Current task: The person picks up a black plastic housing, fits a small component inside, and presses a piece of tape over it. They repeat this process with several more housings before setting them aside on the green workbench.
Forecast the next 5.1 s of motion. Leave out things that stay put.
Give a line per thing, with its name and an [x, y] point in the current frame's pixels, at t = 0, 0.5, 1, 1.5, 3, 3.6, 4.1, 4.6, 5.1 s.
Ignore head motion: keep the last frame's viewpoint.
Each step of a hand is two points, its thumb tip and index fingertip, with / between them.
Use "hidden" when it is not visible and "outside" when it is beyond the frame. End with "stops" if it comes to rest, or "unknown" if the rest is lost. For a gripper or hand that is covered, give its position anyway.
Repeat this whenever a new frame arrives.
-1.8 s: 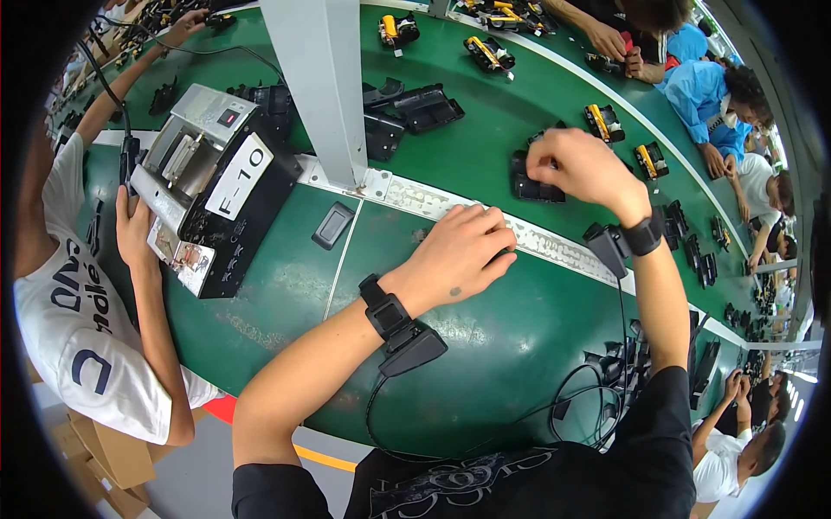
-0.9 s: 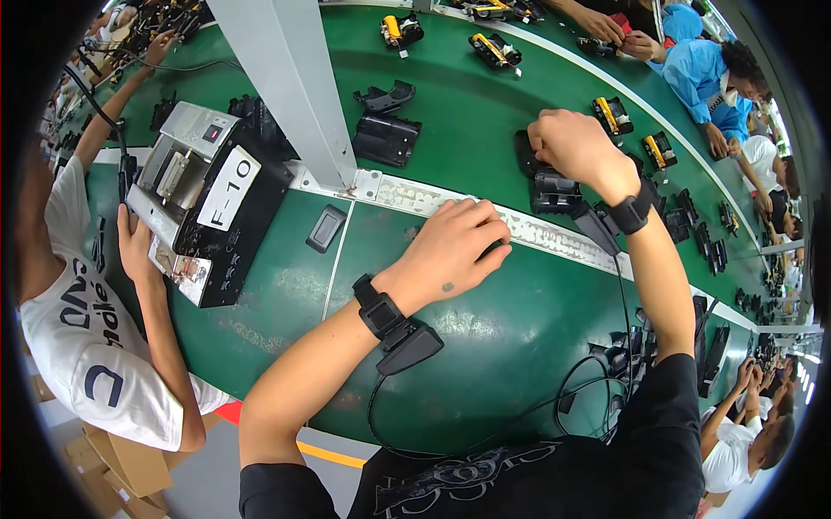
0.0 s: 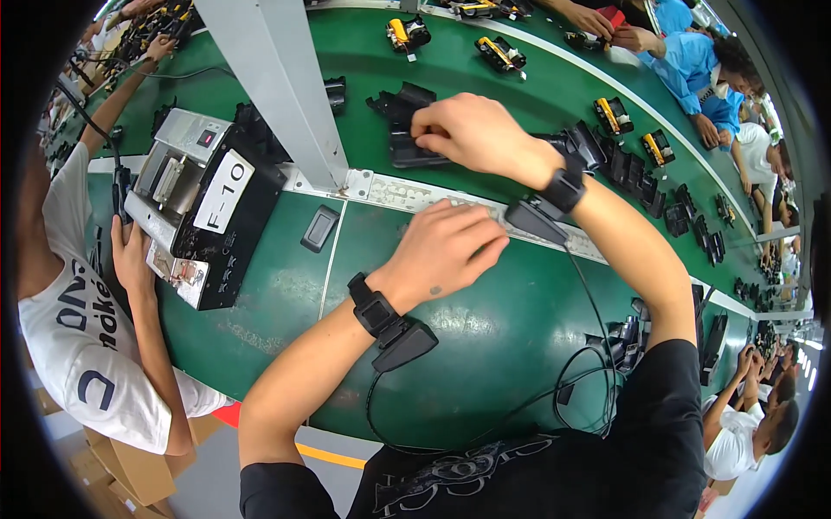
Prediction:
black plastic housing: [418, 148] [516, 238] [524, 263] [508, 262] [531, 278] [547, 276] [544, 272] [545, 279] [554, 275]
small black component: hidden hidden [601, 333] hidden hidden [537, 279] [533, 279] hidden hidden
left hand: [497, 243]/[493, 231] [489, 267]/[492, 227] [480, 284]/[487, 247] [460, 275]/[478, 240] [461, 289]/[481, 248] [503, 304]/[512, 264] [505, 303]/[511, 264] [508, 304]/[512, 265] [512, 290]/[522, 248]
right hand: [431, 141]/[429, 136] [596, 320]/[594, 289] [597, 345]/[601, 330] [568, 308]/[577, 296] [514, 283]/[522, 270] [543, 286]/[547, 276] [538, 286]/[544, 276] [538, 280]/[547, 269] [550, 275]/[558, 262]

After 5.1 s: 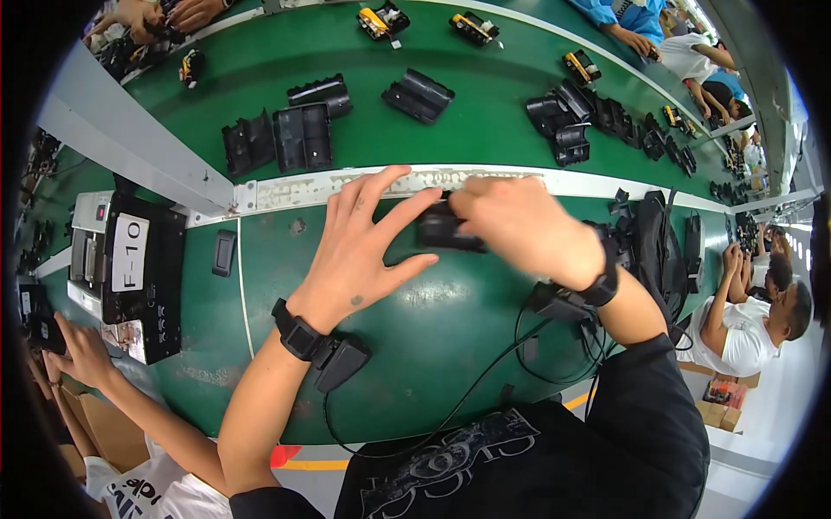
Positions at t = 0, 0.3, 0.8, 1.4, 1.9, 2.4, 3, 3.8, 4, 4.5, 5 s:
black plastic housing: [451, 224] [525, 121] [549, 117] [549, 117] [549, 117] [549, 117] hidden hidden hidden hidden hidden
black plastic housing: [418, 96] [418, 96] [422, 107] [495, 97] [495, 97] [495, 97] hidden hidden hidden hidden hidden
black plastic housing: [319, 95] [319, 95] [319, 95] [319, 95] [319, 95] [379, 88] [457, 78] hidden hidden hidden hidden
black plastic housing: [303, 138] [303, 138] [303, 138] [340, 134] [499, 105] [518, 96] hidden hidden hidden hidden hidden
black plastic housing: [249, 143] [249, 143] [249, 143] [249, 143] [249, 143] [249, 143] [249, 143] [449, 103] [456, 105] [485, 100] [510, 97]
black plastic housing: hidden hidden hidden hidden hidden hidden hidden hidden hidden [190, 147] [212, 149]
left hand: [428, 252]/[423, 205] [414, 232]/[410, 191] [406, 234]/[406, 218] [409, 234]/[410, 218] [409, 233]/[407, 221] [405, 233]/[405, 221] [408, 234]/[409, 220] [409, 233]/[407, 221] [413, 231]/[412, 219] [426, 225]/[417, 218] [414, 209]/[404, 208]
right hand: [470, 223]/[474, 207] [518, 118]/[523, 104] [439, 122]/[435, 108] [358, 120]/[339, 101] [521, 97]/[521, 85] [415, 95]/[406, 75] [456, 79]/[459, 66] [465, 114]/[456, 86] [482, 108]/[479, 90] [332, 64]/[335, 53] [254, 123]/[266, 118]

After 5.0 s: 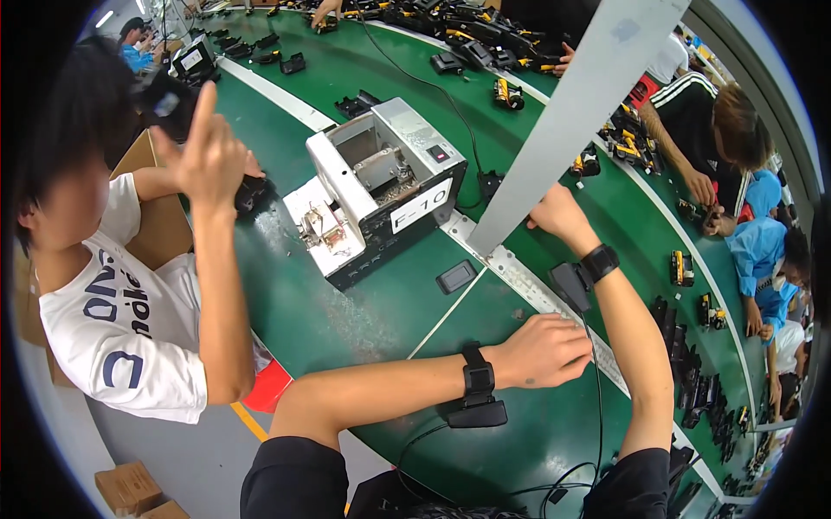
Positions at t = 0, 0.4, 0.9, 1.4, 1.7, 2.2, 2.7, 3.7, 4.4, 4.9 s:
black plastic housing: [492, 188] [589, 264] [584, 340] [584, 344] [576, 341] [594, 346] [595, 370] [582, 367] [579, 360] [699, 385]
small black component: hidden hidden hidden hidden hidden [631, 449] [599, 406] [577, 354] hidden hidden
left hand: [585, 360]/[581, 355] [579, 308]/[568, 302] [586, 342]/[574, 323] [581, 343]/[577, 326] [576, 344]/[573, 328] [562, 338]/[565, 326] [555, 358]/[562, 349] [562, 362]/[569, 355] [566, 354]/[576, 343] [575, 339]/[581, 325]
right hand: [520, 199]/[527, 203] [590, 280]/[595, 290] [579, 459]/[596, 444] [614, 459]/[633, 435] [622, 461]/[631, 450] [630, 454]/[637, 450] [602, 412]/[606, 403] [578, 375]/[582, 367] [580, 363]/[588, 355] [664, 385]/[670, 379]

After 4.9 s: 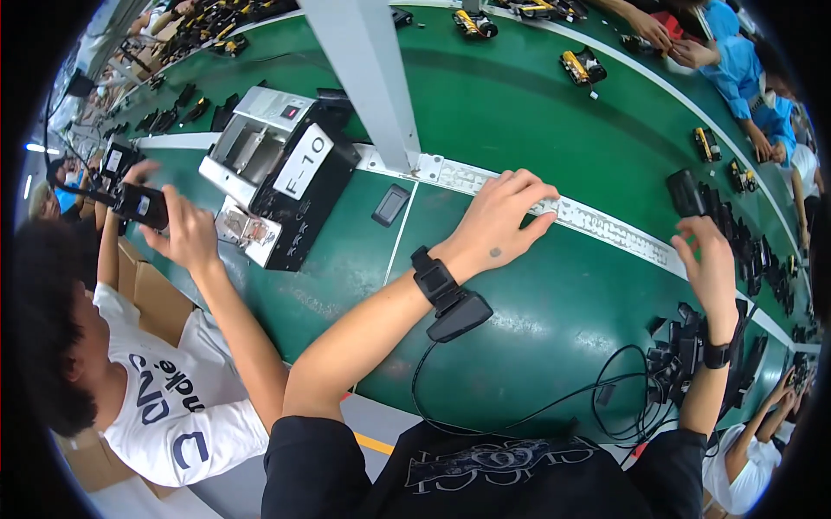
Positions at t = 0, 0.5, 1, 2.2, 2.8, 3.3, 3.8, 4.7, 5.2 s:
black plastic housing: [334, 104] [376, 98] [418, 96] [637, 280] [646, 276] [646, 276] [644, 285] [665, 217] [665, 217]
small black component: hidden hidden hidden [655, 328] [608, 271] [604, 274] [601, 270] hidden hidden
left hand: [551, 219]/[552, 201] [541, 221]/[536, 217] [540, 218]/[535, 213] [564, 285]/[601, 277] [568, 290]/[577, 272] [571, 293]/[577, 279] [573, 290]/[581, 276] [578, 267]/[589, 229] [580, 270]/[592, 230]
right hand: [682, 237]/[685, 229] [420, 115]/[414, 110] [433, 102]/[431, 96] [659, 331]/[659, 317] [619, 284]/[627, 276] [614, 280]/[620, 273] [609, 276]/[614, 267] [673, 329]/[680, 300] [683, 323]/[691, 315]

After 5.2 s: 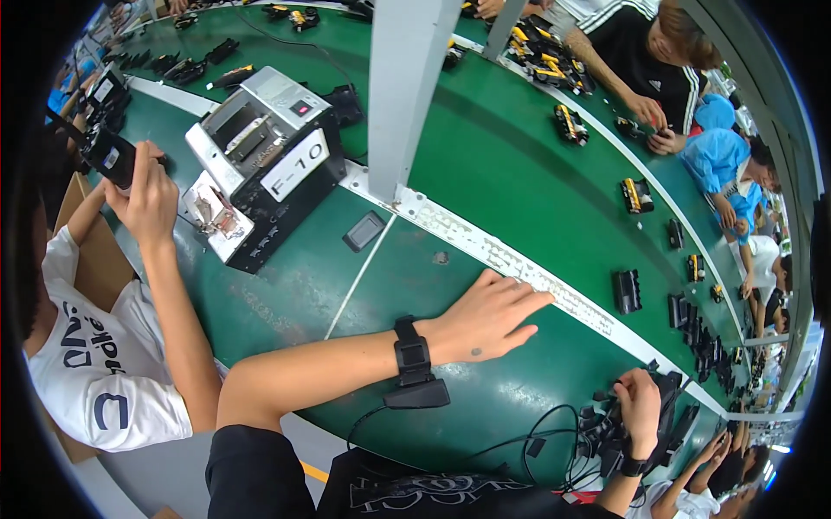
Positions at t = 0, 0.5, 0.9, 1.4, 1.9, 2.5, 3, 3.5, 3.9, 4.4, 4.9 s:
black plastic housing: [341, 104] [341, 104] [341, 104] [434, 137] [542, 321] [543, 305] [558, 313] [550, 306] [541, 303] [539, 309] [535, 299]
small black component: hidden hidden hidden hidden hidden hidden [585, 318] [549, 308] [540, 308] hidden hidden
left hand: [529, 329]/[547, 294] [528, 333]/[538, 309] [536, 332]/[520, 328] [537, 322]/[529, 314] [533, 329]/[544, 291] [536, 334]/[533, 294] [539, 337]/[537, 302] [519, 331]/[531, 298] [518, 329]/[528, 295] [517, 325]/[528, 293] [519, 319]/[533, 283]
right hand: [617, 388]/[626, 382] [592, 286]/[598, 282] [426, 134]/[419, 120] [441, 148]/[442, 141] [569, 325]/[565, 311] [599, 344]/[599, 324] [591, 315]/[592, 309] [556, 313]/[562, 308] [554, 313]/[554, 306] [547, 310]/[548, 300] [546, 304]/[551, 295]

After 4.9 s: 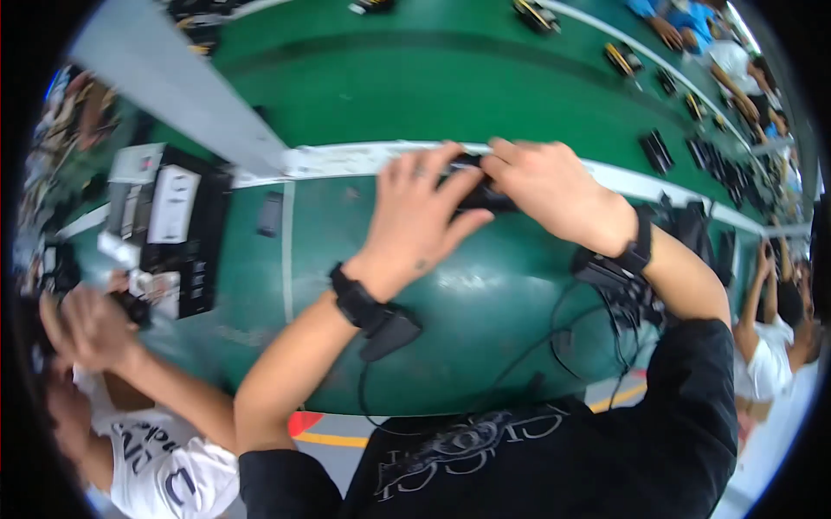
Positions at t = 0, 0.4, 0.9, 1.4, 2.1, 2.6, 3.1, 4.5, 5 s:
black plastic housing: [480, 184] [531, 136] [585, 86] stops
black plastic housing: hidden [226, 149] [266, 106] [411, 116] [489, 201] [462, 201] [462, 203] [461, 196] [469, 156]
small black component: hidden hidden hidden hidden [611, 257] [577, 209] hidden [478, 195] hidden
left hand: [477, 214]/[471, 169] [475, 211]/[473, 173] [463, 213]/[465, 196] [448, 185]/[450, 156] [465, 221]/[477, 199] [460, 196]/[450, 182] [489, 209]/[454, 187] [481, 236]/[464, 191] [475, 200]/[449, 169]
right hand: [503, 184]/[503, 171] [528, 84]/[519, 62] [295, 119]/[275, 109] [459, 141]/[450, 126] [613, 268]/[617, 250] [581, 220]/[586, 212] [571, 213]/[572, 212] [487, 204]/[493, 191] [498, 161]/[501, 150]

